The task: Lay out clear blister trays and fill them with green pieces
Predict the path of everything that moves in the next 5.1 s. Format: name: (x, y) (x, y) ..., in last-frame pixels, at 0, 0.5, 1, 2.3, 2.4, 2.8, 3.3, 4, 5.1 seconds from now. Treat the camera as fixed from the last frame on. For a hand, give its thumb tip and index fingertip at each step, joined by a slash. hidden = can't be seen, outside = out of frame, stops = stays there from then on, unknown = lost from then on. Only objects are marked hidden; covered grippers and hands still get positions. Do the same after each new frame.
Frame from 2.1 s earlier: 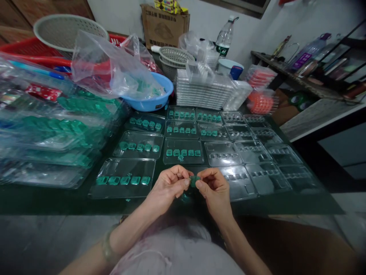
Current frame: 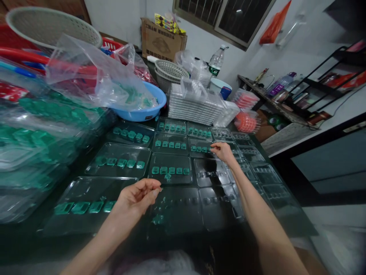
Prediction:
green square piece: hidden hidden hidden (165, 225) (165, 224) (163, 216) (161, 206) (184, 216) (181, 222)
left hand: (162, 190)/(161, 186) (165, 196)/(164, 190) (158, 214)/(162, 204) (165, 221)/(170, 211) (164, 217)/(170, 212) (156, 206)/(165, 202) (165, 202)/(160, 206) (182, 216)/(178, 225) (180, 216)/(179, 218)
right hand: (211, 148)/(210, 146) (211, 151)/(208, 149) (206, 151)/(204, 149) (172, 221)/(172, 215) (173, 222)/(174, 220) (182, 230)/(186, 235) (180, 223)/(182, 208) (186, 217)/(184, 204) (182, 222)/(182, 207)

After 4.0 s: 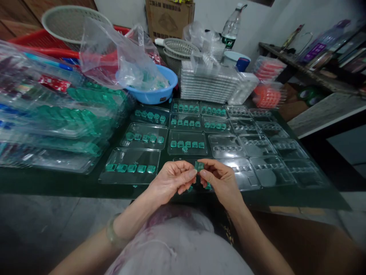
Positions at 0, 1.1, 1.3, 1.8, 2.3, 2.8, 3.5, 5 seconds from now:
green square piece: (199, 166) (197, 170) (196, 170) (202, 166) (231, 122) (229, 126) stops
green square piece: hidden hidden hidden hidden (206, 184) (206, 184) (206, 184) (195, 177)
left hand: (197, 169)/(195, 177) (196, 170)/(196, 172) (193, 167)/(191, 171) (196, 164)/(196, 171) (178, 159)/(181, 160) (181, 160)/(184, 162) (172, 173)/(174, 169) (196, 176)/(198, 173)
right hand: (201, 173)/(199, 164) (198, 176)/(197, 165) (199, 178)/(196, 166) (205, 170)/(202, 165) (233, 123)/(230, 122) (230, 126)/(225, 126) (223, 162)/(218, 159) (201, 176)/(198, 174)

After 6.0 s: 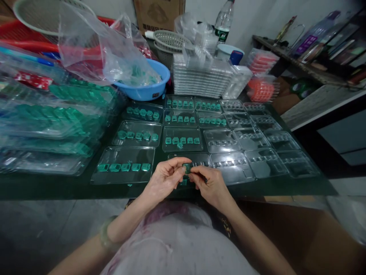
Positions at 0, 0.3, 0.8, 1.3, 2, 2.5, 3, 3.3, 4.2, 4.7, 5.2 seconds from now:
green square piece: (187, 168) (189, 173) (186, 170) (187, 172) (192, 169) (192, 172) (193, 174) (194, 174) (212, 144) stops
left hand: (187, 167)/(191, 163) (188, 167)/(187, 168) (184, 166)/(185, 165) (192, 177)/(188, 171) (192, 172)/(191, 173) (190, 169)/(188, 175) (193, 169)/(188, 177) (194, 169)/(191, 173) (181, 162)/(184, 165) (175, 162)/(178, 162) (182, 186)/(186, 183)
right hand: (192, 174)/(189, 178) (197, 173)/(199, 179) (201, 176)/(192, 172) (191, 177)/(190, 178) (197, 172)/(198, 174) (198, 178)/(196, 165) (197, 180)/(196, 176) (199, 178)/(195, 171) (212, 142)/(213, 140) (210, 142)/(209, 142) (198, 175)/(193, 171)

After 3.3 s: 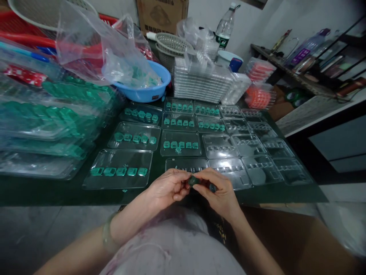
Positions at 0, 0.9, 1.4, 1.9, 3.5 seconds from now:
green square piece: (193, 181) (210, 149) stops
left hand: (193, 176)/(190, 180) (180, 169)/(183, 171) (174, 168)/(176, 168) (180, 192)/(183, 189) (168, 180)/(169, 181)
right hand: (198, 185)/(194, 178) (210, 148)/(211, 145) (208, 147)/(207, 147) (196, 181)/(191, 177) (177, 166)/(177, 169)

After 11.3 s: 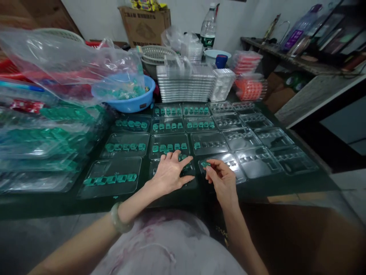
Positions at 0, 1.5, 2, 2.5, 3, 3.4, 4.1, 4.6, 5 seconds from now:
green square piece: (205, 165) (186, 171) (185, 172) (185, 173) (186, 172) (194, 169) (202, 145) (198, 147) (198, 147)
left hand: (191, 174)/(191, 156) (184, 173)/(191, 170) (189, 172)/(186, 178) (185, 168)/(188, 170) (187, 169)/(187, 176) (177, 160)/(174, 171) (156, 169)/(162, 167) (162, 163)/(165, 161) (162, 160)/(164, 160)
right hand: (209, 167)/(207, 163) (190, 175)/(188, 171) (192, 179)/(189, 170) (192, 179)/(190, 172) (191, 180)/(191, 169) (199, 173)/(197, 165) (204, 144)/(202, 144) (199, 151)/(199, 154) (179, 165)/(175, 161)

